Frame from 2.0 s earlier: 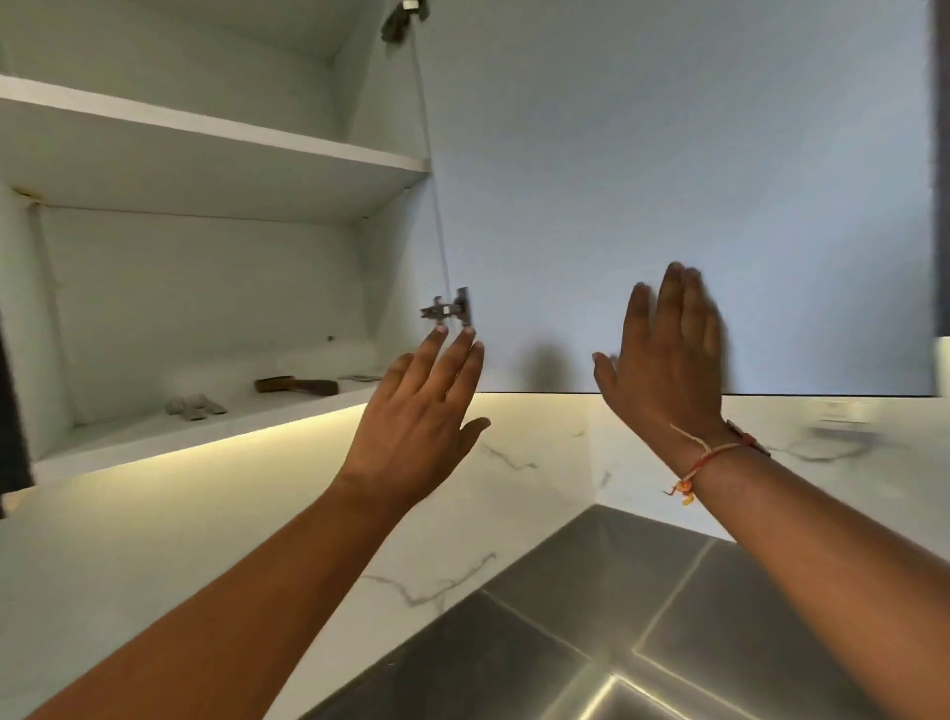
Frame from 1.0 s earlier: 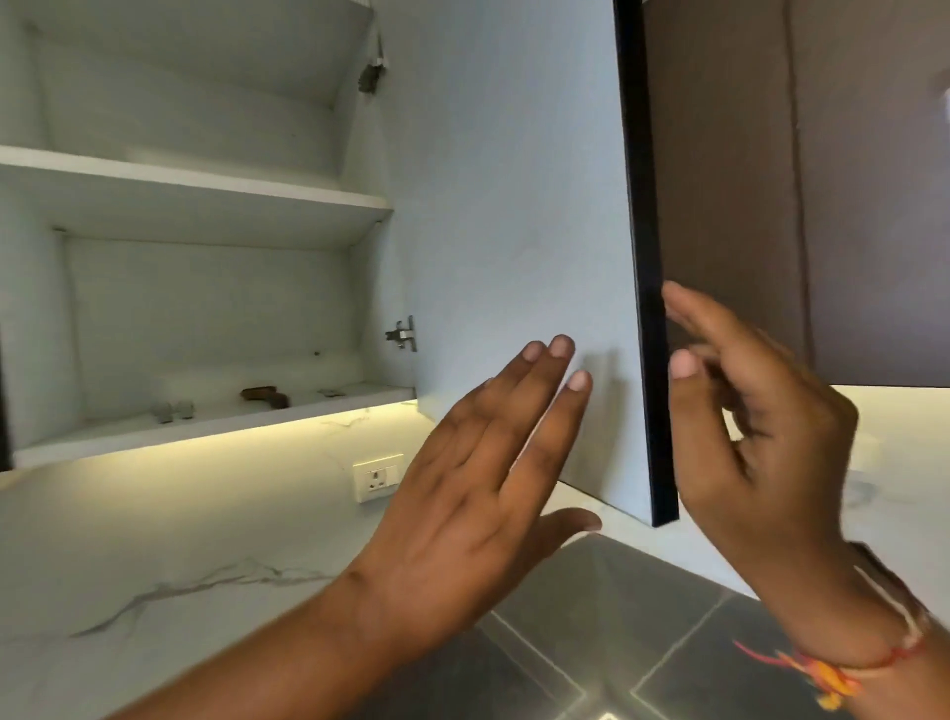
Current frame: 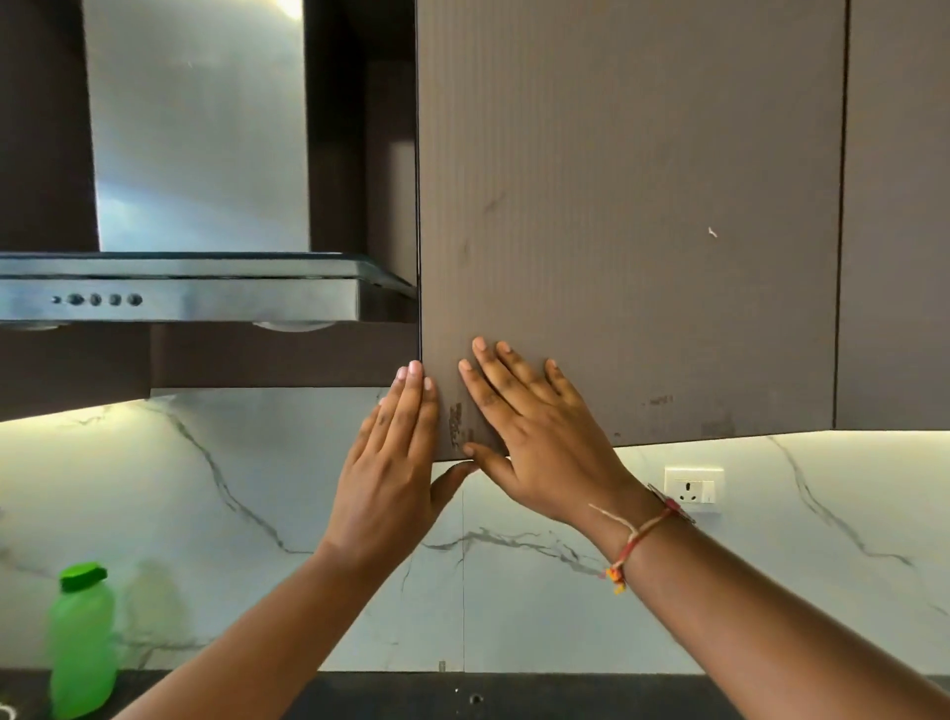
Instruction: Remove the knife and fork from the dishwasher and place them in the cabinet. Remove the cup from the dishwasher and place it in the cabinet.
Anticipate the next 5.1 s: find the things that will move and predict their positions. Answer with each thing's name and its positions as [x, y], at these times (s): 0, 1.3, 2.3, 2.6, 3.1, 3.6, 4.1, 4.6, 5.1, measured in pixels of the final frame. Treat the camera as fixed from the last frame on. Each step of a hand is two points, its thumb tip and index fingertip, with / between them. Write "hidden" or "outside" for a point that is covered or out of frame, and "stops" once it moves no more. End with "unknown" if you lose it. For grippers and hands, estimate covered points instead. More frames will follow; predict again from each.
brown cabinet door: [629, 215] [574, 273] hidden hidden hidden hidden hidden hidden hidden
left hand: [470, 460]/[423, 381] [538, 514]/[514, 441] unknown
right hand: [466, 442]/[471, 362] [543, 506]/[565, 448] unknown

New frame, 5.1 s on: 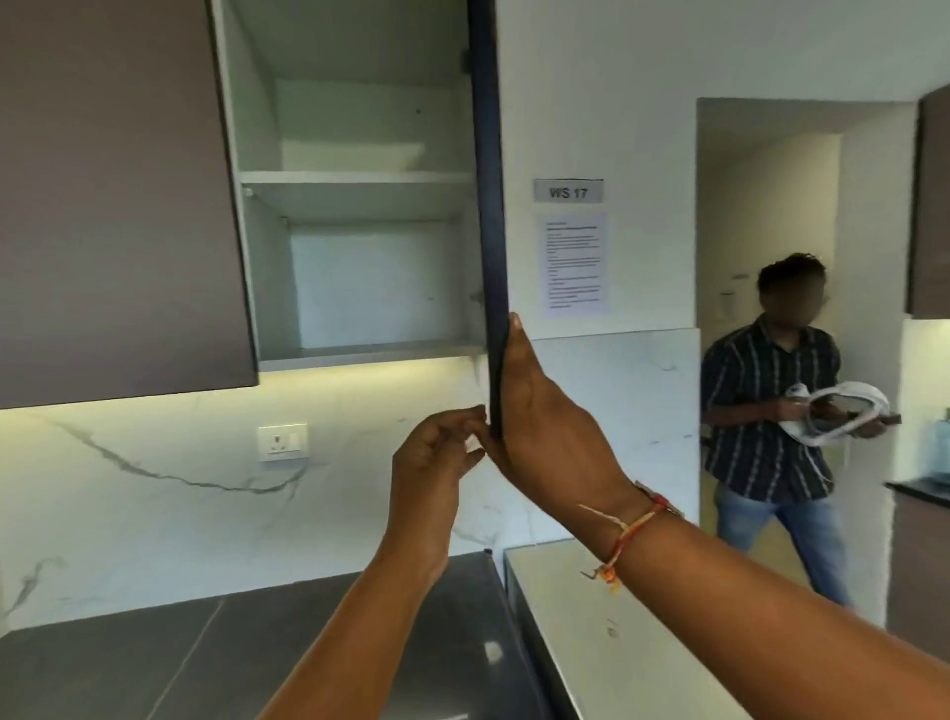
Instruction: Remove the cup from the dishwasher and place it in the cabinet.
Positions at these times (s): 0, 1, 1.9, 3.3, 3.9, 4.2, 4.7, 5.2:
brown cabinet door with drawing: [487, 193] [604, 364] stops
cream lattice-pattern mug: outside outside outside outside outside [570, 657] [313, 447] [285, 314]
red-flowered mug: outside outside outside outside outside [709, 711] [402, 439] [338, 310]
left hand: [460, 429]/[481, 417] [646, 441]/[612, 377] outside outside outside [607, 697]/[545, 612] [339, 456]/[281, 405] [305, 299]/[267, 275]
right hand: [471, 419]/[509, 320] [649, 433]/[671, 370] outside outside outside outside/[731, 657] [379, 448]/[427, 391] [316, 297]/[355, 268]

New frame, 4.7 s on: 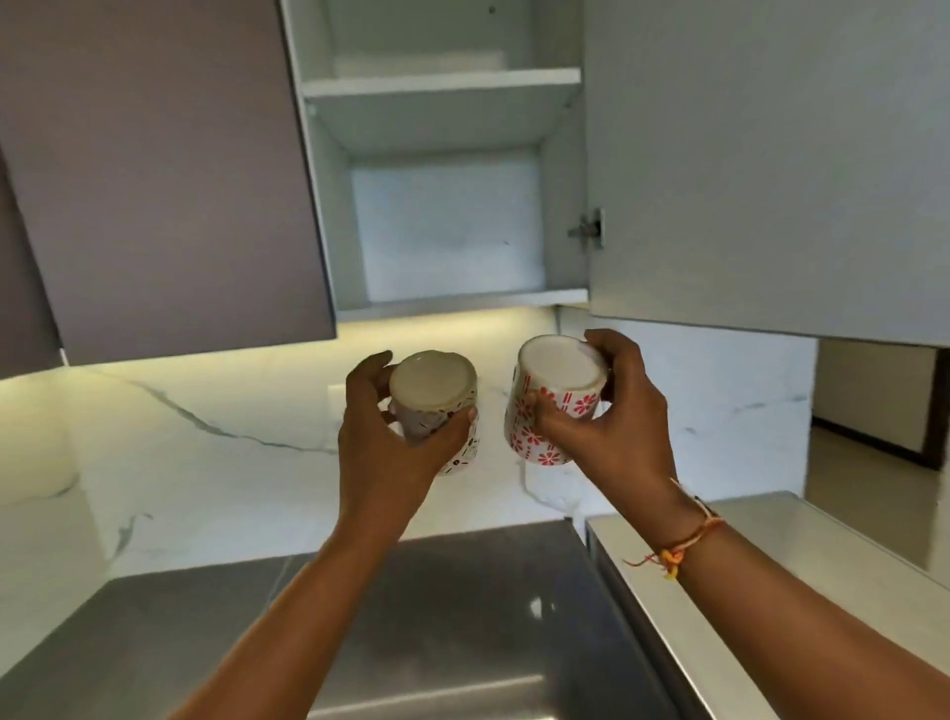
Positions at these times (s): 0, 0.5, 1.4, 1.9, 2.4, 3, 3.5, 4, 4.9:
cream lattice-pattern mug: [436, 408] [373, 251] [393, 280] [390, 277] [392, 278] [401, 272] [379, 281] [379, 281] hidden
red-flowered mug: [554, 399] [435, 244] [431, 275] [431, 273] [425, 274] [423, 272] [415, 276] [415, 276] hidden
left hand: [470, 420]/[394, 356] [396, 231]/[348, 205] [409, 259]/[373, 253] [407, 288]/[376, 278] [379, 287]/[375, 283] [405, 273]/[396, 269] [433, 331]/[421, 298] [569, 543]/[555, 484] outside
right hand: [527, 410]/[580, 337] [410, 228]/[452, 193] [411, 257]/[431, 262] [431, 275]/[446, 272] [440, 282]/[444, 278] [425, 261]/[442, 262] [454, 301]/[471, 277] [580, 517]/[603, 472] outside

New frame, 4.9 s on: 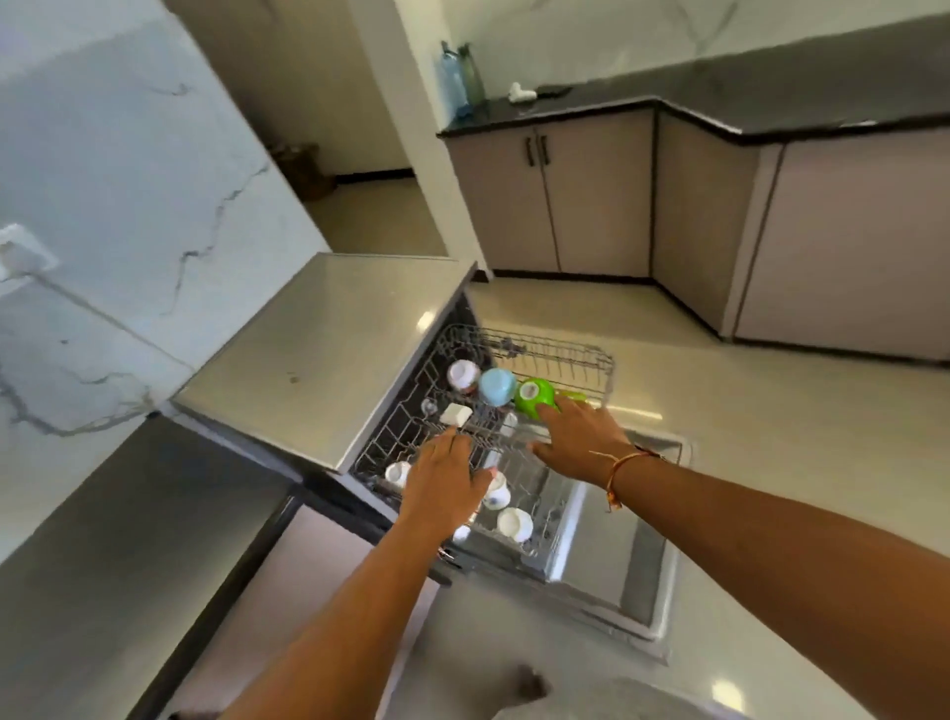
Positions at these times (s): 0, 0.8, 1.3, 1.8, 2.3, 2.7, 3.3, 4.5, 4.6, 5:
white teacup with orange motif: [462, 530] [462, 530] [462, 530] [462, 530] [467, 508] [470, 498] [379, 405] outside outside outside
white teacup with blue motif: [496, 491] [496, 491] [496, 491] [496, 491] [493, 485] [489, 486] [449, 379] outside outside outside
left hand: [493, 466]/[464, 432] [497, 428]/[483, 408] [504, 390]/[487, 369] [471, 399]/[464, 397] [465, 509]/[464, 485] [466, 499]/[463, 476] [394, 420]/[357, 384] outside outside outside
right hand: [529, 443]/[539, 407] [524, 436]/[540, 413] [531, 407]/[538, 381] [483, 444]/[493, 422] [491, 491]/[477, 471] [486, 486]/[487, 469] [440, 404]/[442, 357] outside outside outside

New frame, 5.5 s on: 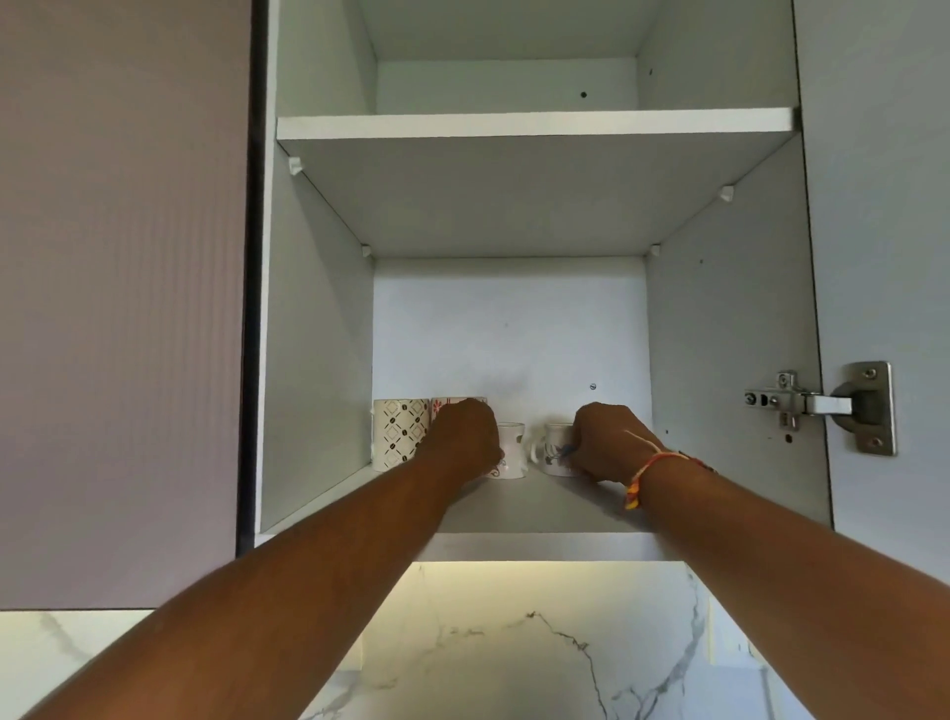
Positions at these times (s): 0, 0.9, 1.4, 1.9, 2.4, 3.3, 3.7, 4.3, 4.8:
left hand: [492, 454]/[489, 448] [539, 450]/[524, 425] outside unknown
right hand: [570, 460]/[585, 449] [572, 424]/[595, 400] outside unknown

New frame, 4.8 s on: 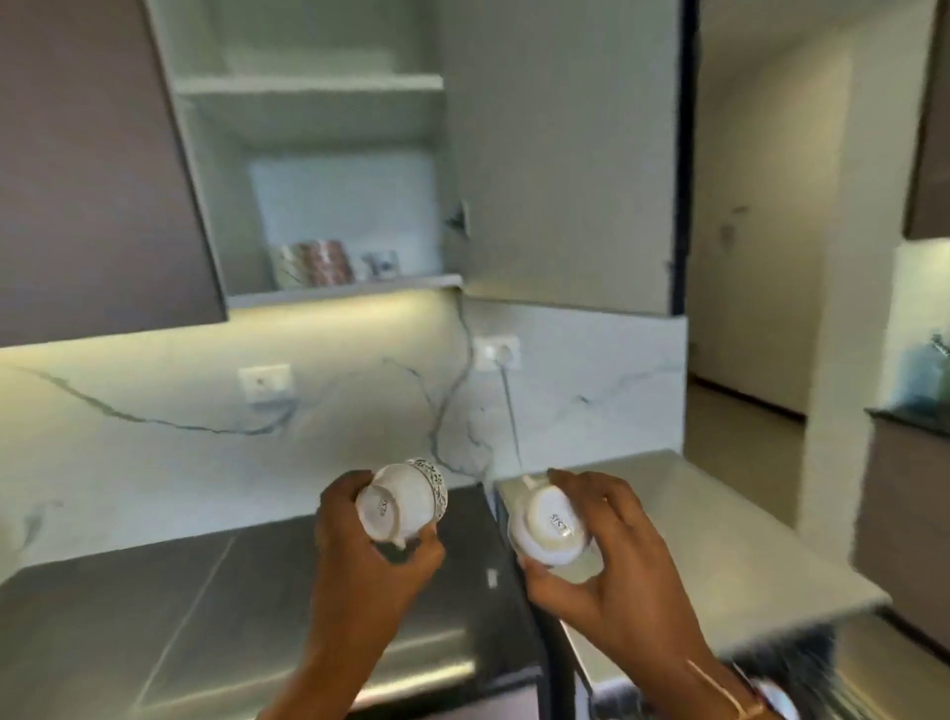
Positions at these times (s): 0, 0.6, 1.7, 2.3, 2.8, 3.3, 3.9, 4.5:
white teacup with patterned rim: [401, 500] [330, 238] [398, 260] [398, 256] [388, 254] [371, 262] hidden hidden
white teacup with pink motif: [549, 524] [382, 239] [421, 258] [424, 256] [415, 253] [421, 260] [421, 260] hidden
left hand: [437, 545]/[384, 483] [352, 255]/[328, 231] [395, 269]/[393, 266] [399, 269]/[407, 266] [392, 268]/[391, 267] [400, 331]/[398, 309] [535, 639]/[535, 599] outside
right hand: [532, 573]/[549, 484] [367, 254]/[392, 223] [421, 257]/[431, 237] [430, 264]/[424, 257] [406, 258]/[421, 259] [409, 310]/[428, 295] [556, 625]/[578, 593] outside

